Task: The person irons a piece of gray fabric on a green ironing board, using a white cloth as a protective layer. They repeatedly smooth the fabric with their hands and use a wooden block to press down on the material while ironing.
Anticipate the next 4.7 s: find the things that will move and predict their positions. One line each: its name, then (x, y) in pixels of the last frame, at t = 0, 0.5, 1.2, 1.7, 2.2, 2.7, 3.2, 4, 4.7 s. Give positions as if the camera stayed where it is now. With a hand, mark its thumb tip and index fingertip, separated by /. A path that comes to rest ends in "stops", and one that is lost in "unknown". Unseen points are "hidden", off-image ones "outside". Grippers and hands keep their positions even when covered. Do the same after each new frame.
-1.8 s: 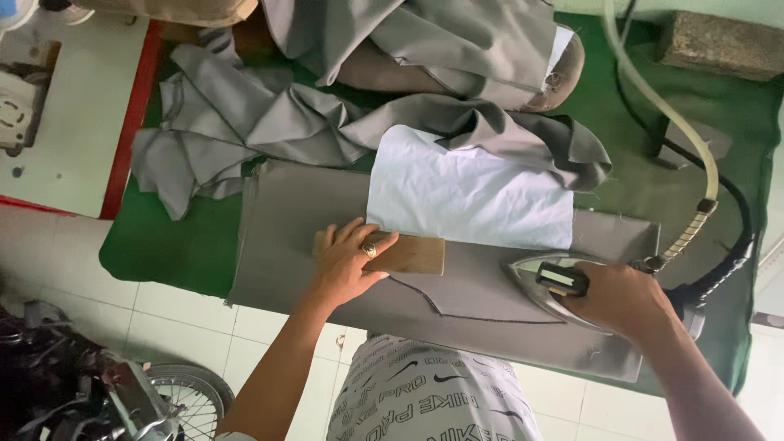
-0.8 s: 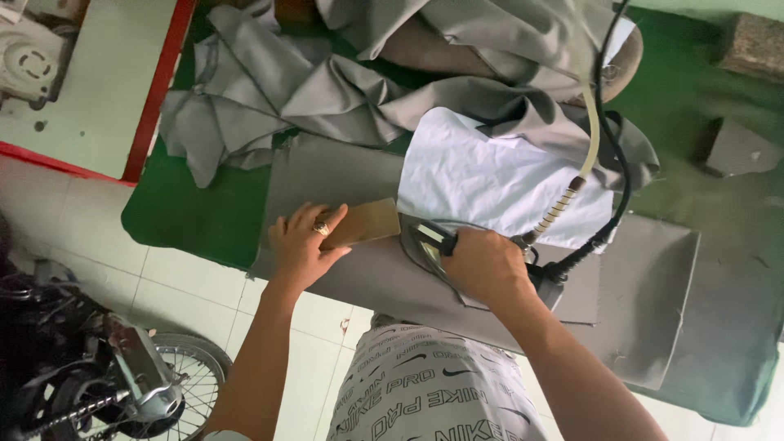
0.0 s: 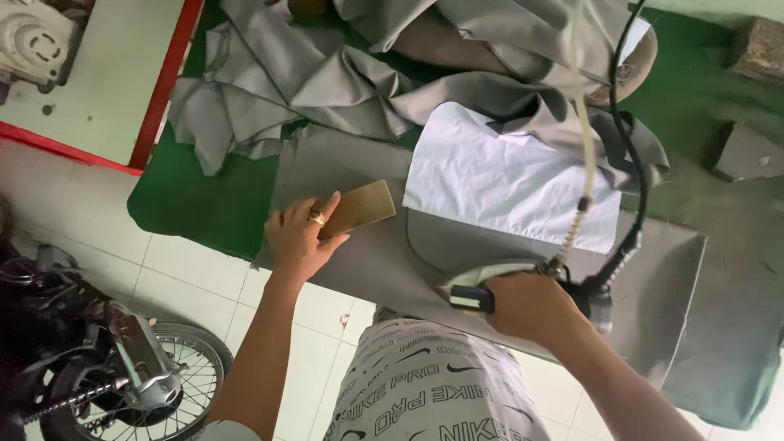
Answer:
steam iron: (521, 298) (576, 323) (634, 325) (651, 321) (601, 305) (479, 262) (448, 249) (621, 323) (691, 302)
wooden block: (343, 212) (431, 252) (515, 299) (539, 310) (415, 233) (332, 215) (325, 213) (456, 274) (561, 313)
left hand: (345, 242)/(338, 200) (426, 276)/(445, 242) (501, 323)/(536, 295) (517, 332)/(561, 313) (409, 263)/(423, 224) (337, 246)/(329, 205) (331, 243)/(318, 204) (448, 300)/(475, 270) (540, 335)/(585, 312)
right hand: (495, 310)/(503, 315) (554, 345)/(561, 337) (618, 309)/(641, 321) (639, 312)/(667, 336) (568, 296)/(591, 300) (441, 260)/(476, 257) (400, 262)/(427, 250) (605, 313)/(628, 326) (691, 266)/(717, 298)

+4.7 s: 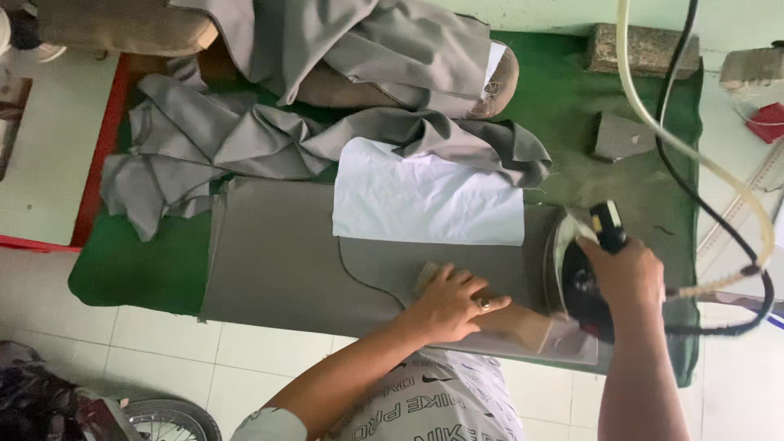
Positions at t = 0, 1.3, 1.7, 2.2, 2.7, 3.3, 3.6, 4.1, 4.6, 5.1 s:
steam iron: (590, 276) (605, 252) (605, 252) (605, 252) (606, 254) (464, 318) (408, 308) (369, 297) (350, 287) (365, 289)
wooden block: (488, 310) (213, 266) stops
gray fabric piece with white cloth panel: (429, 205) (429, 208) (420, 233) (407, 254) (405, 258) (396, 254) (376, 247) (320, 248) (241, 269) (241, 269)
left hand: (477, 334)/(508, 304) (358, 296)/(366, 282) (335, 303)/(339, 304) (387, 338)/(385, 299) (334, 304)/(321, 284) (323, 289)/(316, 295) (321, 295)/(308, 287) (307, 303)/(303, 294) (335, 349)/(333, 337) (340, 321)/(311, 289)
right hand: (582, 244)/(615, 268) (530, 296)/(535, 301) (526, 349)/(525, 349) (453, 338)/(471, 303) (613, 225)/(642, 237) (430, 345)/(462, 325) (363, 333)/(403, 320) (324, 324)/(360, 302) (298, 317)/(336, 296) (322, 304)/(359, 290)

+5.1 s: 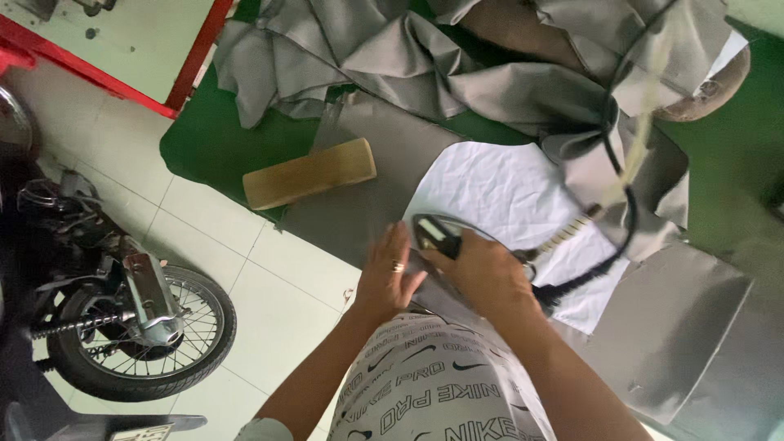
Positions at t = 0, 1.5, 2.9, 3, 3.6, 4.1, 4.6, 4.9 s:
steam iron: (472, 260) (488, 278) (469, 201) (474, 188) (472, 210) (568, 262) (614, 292) (579, 281)
left hand: (424, 278)/(408, 237) (405, 240)/(362, 208) (431, 260)/(407, 220) (430, 261)/(407, 221) (425, 259)/(402, 221) (458, 241)/(446, 201) (460, 227)/(448, 187) (445, 245)/(438, 213)
right hand: (427, 259)/(462, 257) (438, 297)/(470, 280) (426, 194)/(462, 188) (432, 178)/(468, 170) (420, 210)/(461, 217) (525, 260)/(568, 268) (578, 304)/(610, 306) (537, 290)/(571, 295)

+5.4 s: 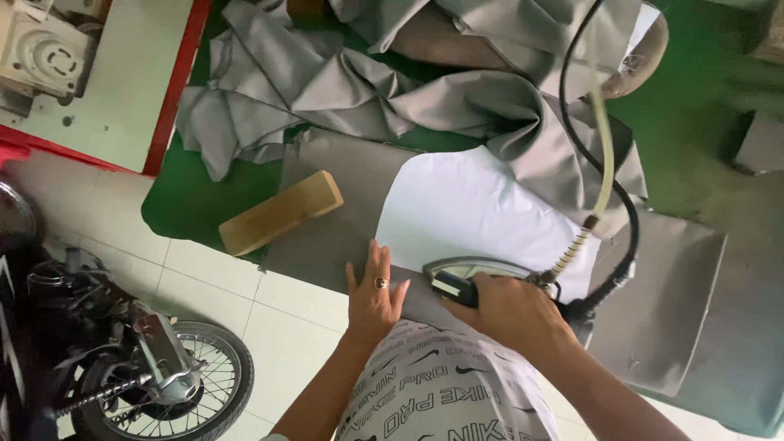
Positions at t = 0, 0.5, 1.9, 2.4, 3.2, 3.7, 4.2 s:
steam iron: (496, 294) (447, 276) (497, 281) (489, 280) (528, 291) (550, 309) (502, 293)
left hand: (409, 287)/(388, 254) (389, 286)/(367, 254) (427, 312)/(431, 305) outside (441, 286)/(408, 242) (377, 265)/(359, 263) (375, 262)/(373, 268)
right hand: (446, 315)/(480, 306) (393, 296)/(428, 285) (450, 284)/(490, 289) (446, 289)/(487, 282) (495, 293)/(533, 289) (508, 334)/(555, 323) (457, 321)/(498, 305)

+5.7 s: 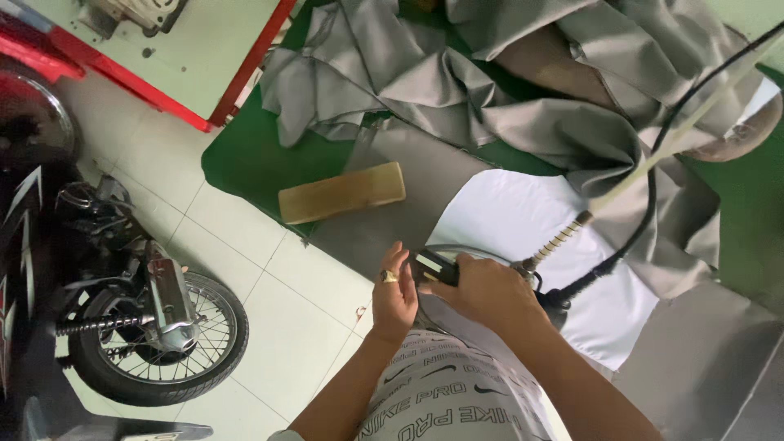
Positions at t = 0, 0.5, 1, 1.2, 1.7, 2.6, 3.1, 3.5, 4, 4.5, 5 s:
steam iron: (484, 282) (515, 294) (534, 323) (543, 328) (593, 356) (623, 342) (625, 345) (620, 345) (602, 339) (628, 328) (624, 347)
left hand: (409, 275)/(408, 256) (454, 296)/(437, 259) (467, 311)/(455, 269) (465, 309)/(456, 269) (464, 308)/(453, 268) (492, 275)/(486, 230) (473, 321)/(463, 272) (470, 317)/(454, 268) (475, 311)/(451, 265) (471, 312)/(451, 265) (472, 325)/(457, 279)
right hand: (426, 293)/(464, 280) (471, 299)/(509, 303) (501, 300)/(532, 311) (500, 323)/(536, 339) (546, 362)/(574, 361) (586, 359)/(599, 339) (587, 356)/(610, 356) (568, 366)/(605, 358) (574, 356)/(580, 339) (599, 342)/(609, 335) (597, 364)/(606, 349)

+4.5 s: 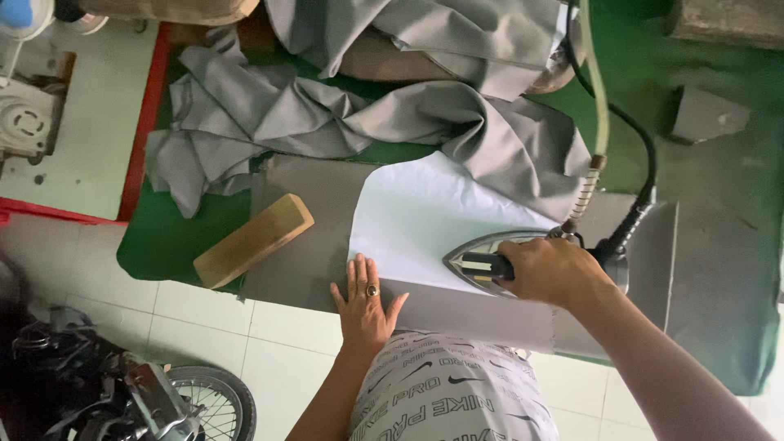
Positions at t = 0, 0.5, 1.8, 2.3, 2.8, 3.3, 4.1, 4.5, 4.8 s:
steam iron: (524, 263) (532, 281) (417, 277) (424, 280) (442, 283) (441, 282) (513, 297) (524, 289) (524, 287)
left hand: (407, 301)/(371, 267) (410, 314)/(380, 278) (366, 302)/(345, 276) (379, 304)/(353, 276) stops
right hand: (504, 285)/(514, 276) (516, 305)/(521, 289) (390, 302)/(398, 288) (398, 307)/(407, 291) (402, 314)/(423, 293) (394, 306)/(423, 291) (488, 315)/(501, 305) (499, 297)/(516, 294) (499, 293)/(517, 297)

